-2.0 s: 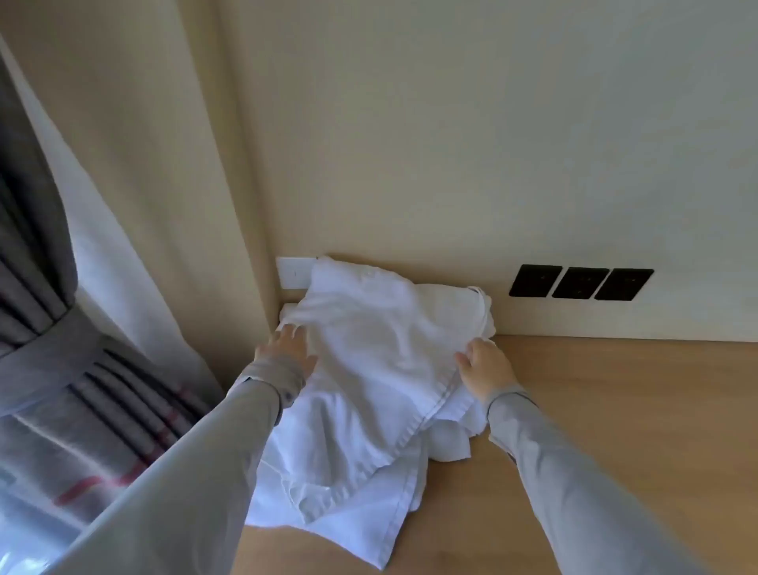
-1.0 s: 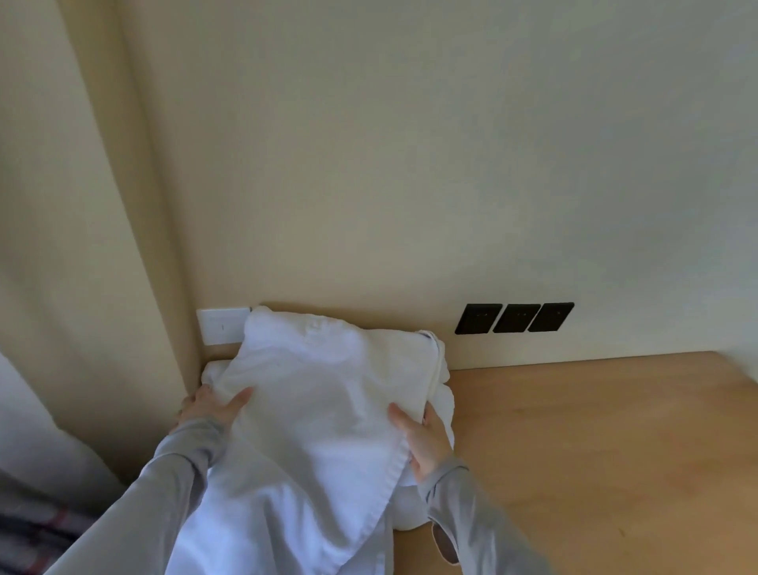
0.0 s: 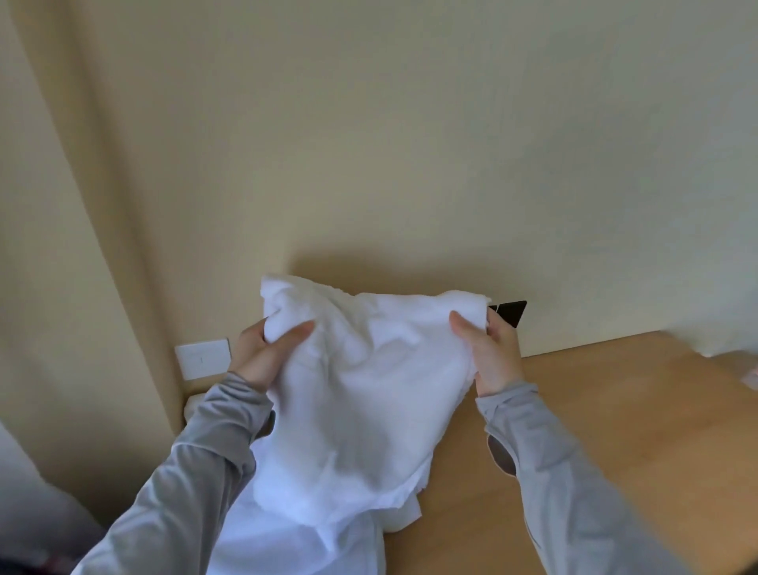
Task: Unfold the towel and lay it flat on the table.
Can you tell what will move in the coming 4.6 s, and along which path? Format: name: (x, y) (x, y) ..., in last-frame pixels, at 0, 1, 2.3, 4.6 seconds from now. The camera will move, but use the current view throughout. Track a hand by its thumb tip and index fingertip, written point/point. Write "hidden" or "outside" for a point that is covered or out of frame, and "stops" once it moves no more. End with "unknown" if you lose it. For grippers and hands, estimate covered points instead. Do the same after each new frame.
white U Hotel towel: (365, 391) outside (705, 406) (680, 423)
left hand: (318, 321)/(303, 320) (748, 324)/(729, 328) (639, 342)/(627, 345) (569, 496)/(547, 500)
right hand: (451, 317)/(447, 308) outside (741, 397)/(735, 389) (686, 475)/(717, 491)

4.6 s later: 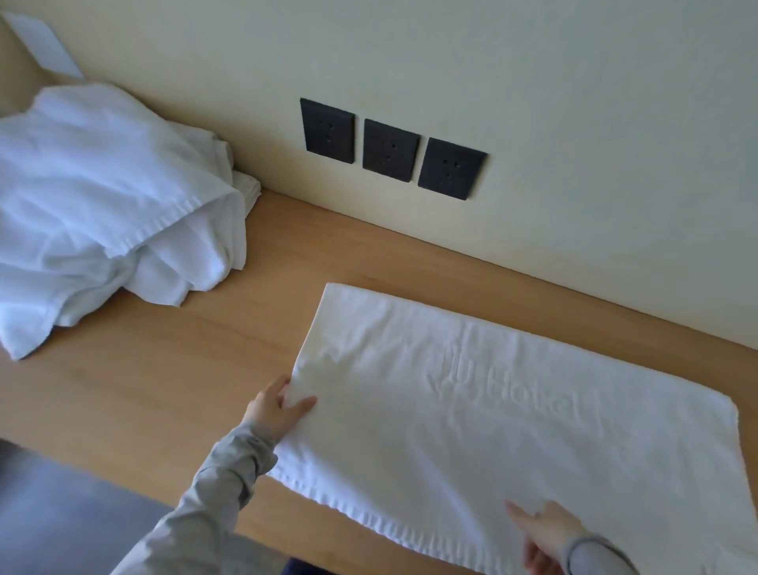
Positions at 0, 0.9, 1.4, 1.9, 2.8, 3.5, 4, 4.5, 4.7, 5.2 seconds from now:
white U Hotel towel: (503, 436) (425, 408) (441, 404) (433, 402) (424, 401) stops
left hand: (314, 397)/(300, 386) (251, 413)/(243, 402) (240, 424)/(223, 423) (262, 398)/(240, 401) (259, 386)/(243, 379) (266, 394)/(236, 370) (269, 393)/(236, 369) (272, 396)/(238, 366) (317, 398)/(288, 373) (380, 412)/(356, 379)
right hand: (495, 495)/(511, 540) (338, 257)/(334, 238) (256, 488)/(265, 462) (337, 294)/(343, 276) (254, 388)/(231, 369) (354, 368)/(340, 335) (318, 409)/(320, 365) (465, 403)/(479, 377) (429, 415)/(439, 382) (480, 358)/(482, 327)

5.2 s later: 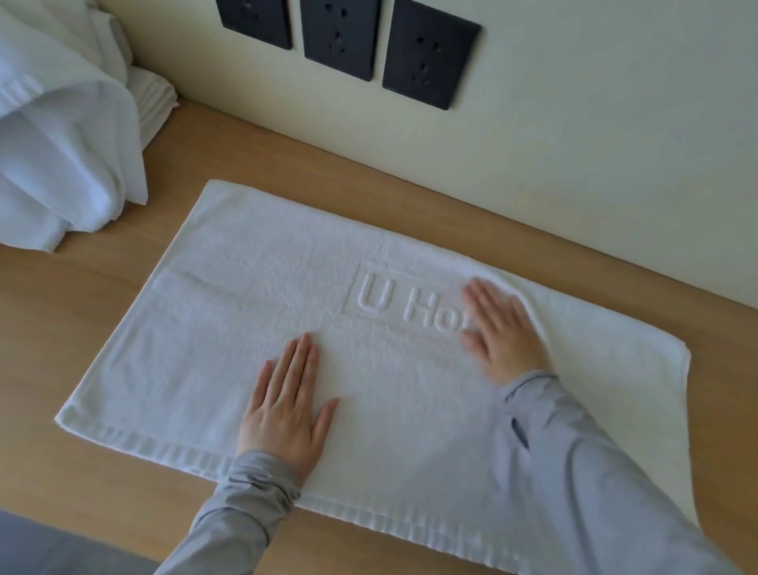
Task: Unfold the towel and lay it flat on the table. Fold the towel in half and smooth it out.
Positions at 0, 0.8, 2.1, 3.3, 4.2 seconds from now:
white U Hotel towel: (397, 373) (397, 373) (369, 377) (381, 371) (385, 371)
left hand: (333, 390)/(306, 348) (317, 387)/(287, 339) (499, 453)/(464, 392) (499, 446)/(477, 392) (496, 445)/(476, 389)
right hand: (464, 325)/(470, 288) (553, 347)/(561, 310) (647, 556)/(668, 547) (671, 340)/(673, 348) (608, 354)/(635, 322)

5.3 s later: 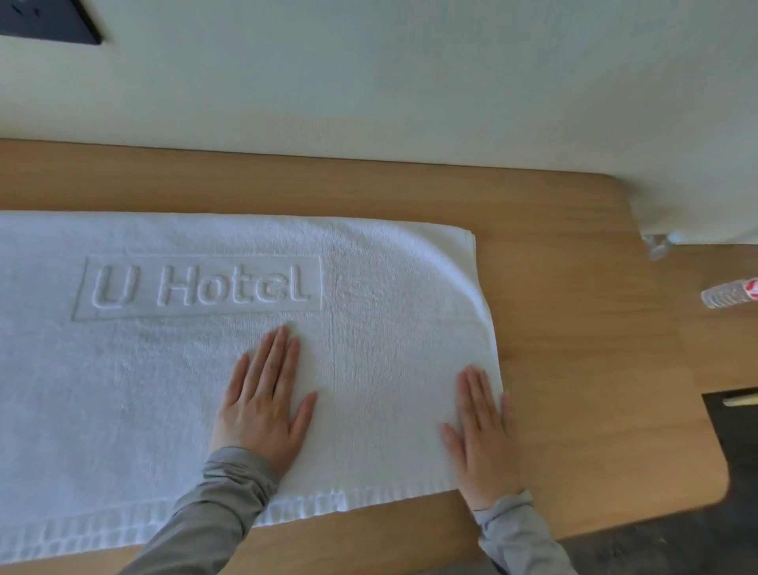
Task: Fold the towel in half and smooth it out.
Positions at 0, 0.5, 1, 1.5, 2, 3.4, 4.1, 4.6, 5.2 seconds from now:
white U Hotel towel: (195, 362) (195, 362) (195, 362) (195, 362) (195, 362) (245, 369) (165, 389) outside outside
left hand: (313, 385)/(288, 341) (312, 382)/(290, 337) (311, 384)/(287, 338) (309, 385)/(286, 340) (409, 421)/(372, 390) (468, 461)/(459, 514) outside outside outside
right hand: (445, 411)/(464, 370) (414, 274)/(416, 237) (384, 313)/(398, 267) (464, 408)/(487, 367) (496, 283)/(500, 254) (451, 202)/(438, 201) (195, 105)/(180, 108) outside outside

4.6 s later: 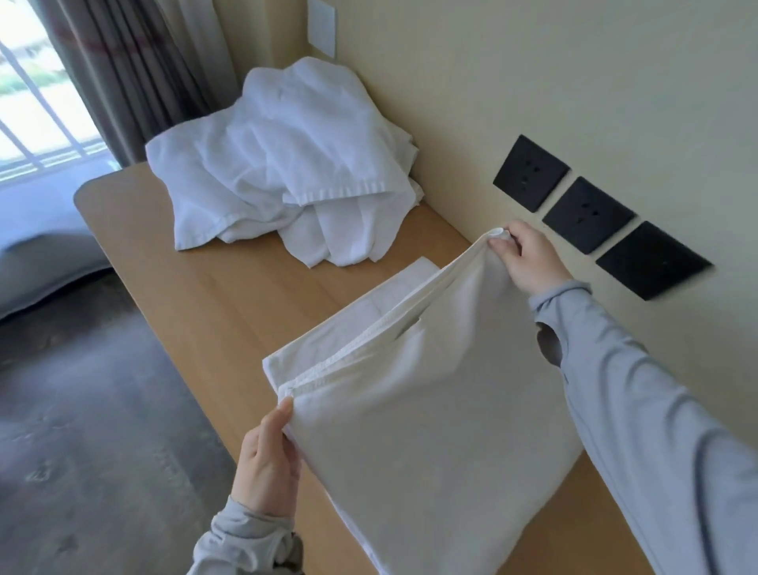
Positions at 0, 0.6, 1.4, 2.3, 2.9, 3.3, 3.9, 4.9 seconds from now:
white U Hotel towel: (432, 409) (410, 385) (405, 381) (410, 392) (410, 392) (410, 392) (410, 392) (404, 399)
left hand: (293, 396)/(305, 411) (302, 359)/(290, 342) (273, 353)/(267, 363) (345, 363)/(322, 342) (355, 371)/(324, 348) (384, 430)/(346, 398) (467, 520)/(417, 463) (333, 408)/(330, 434)
right hand: (488, 238)/(491, 245) (416, 257)/(415, 250) (417, 262)/(416, 259) (387, 321)/(383, 292) (369, 402)/(364, 367) (482, 360)/(491, 327) (484, 425)/(479, 383) (469, 321)/(490, 327)

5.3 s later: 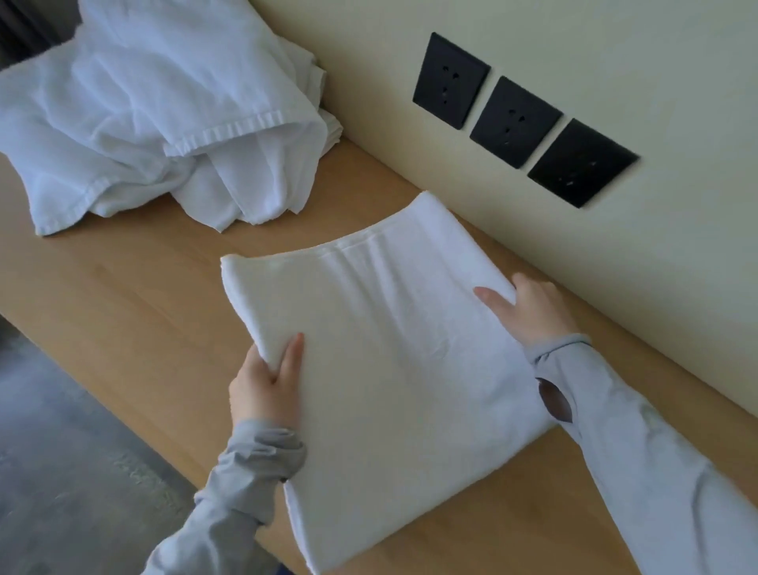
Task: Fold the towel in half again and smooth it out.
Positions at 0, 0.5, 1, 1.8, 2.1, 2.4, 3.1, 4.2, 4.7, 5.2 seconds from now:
white U Hotel towel: (388, 368) (471, 436) (474, 436) (479, 438) (478, 437) (519, 427) (507, 360) (519, 357) stops
left hand: (295, 330)/(291, 351) (406, 325)/(381, 315) (433, 412)/(413, 362) (359, 540)/(386, 447) (352, 505)/(380, 452) (389, 424)/(412, 399) (465, 262)/(439, 270) (524, 342)/(534, 301) (481, 315)/(483, 268) (443, 404)/(482, 339)
right hand: (484, 289)/(524, 310) (592, 471)/(604, 495) (539, 456)/(552, 423) outside/(551, 547) outside/(561, 573) outside/(650, 546) (645, 359)/(628, 369) (535, 345)/(540, 318) (595, 384)/(614, 357) (505, 422)/(539, 368)

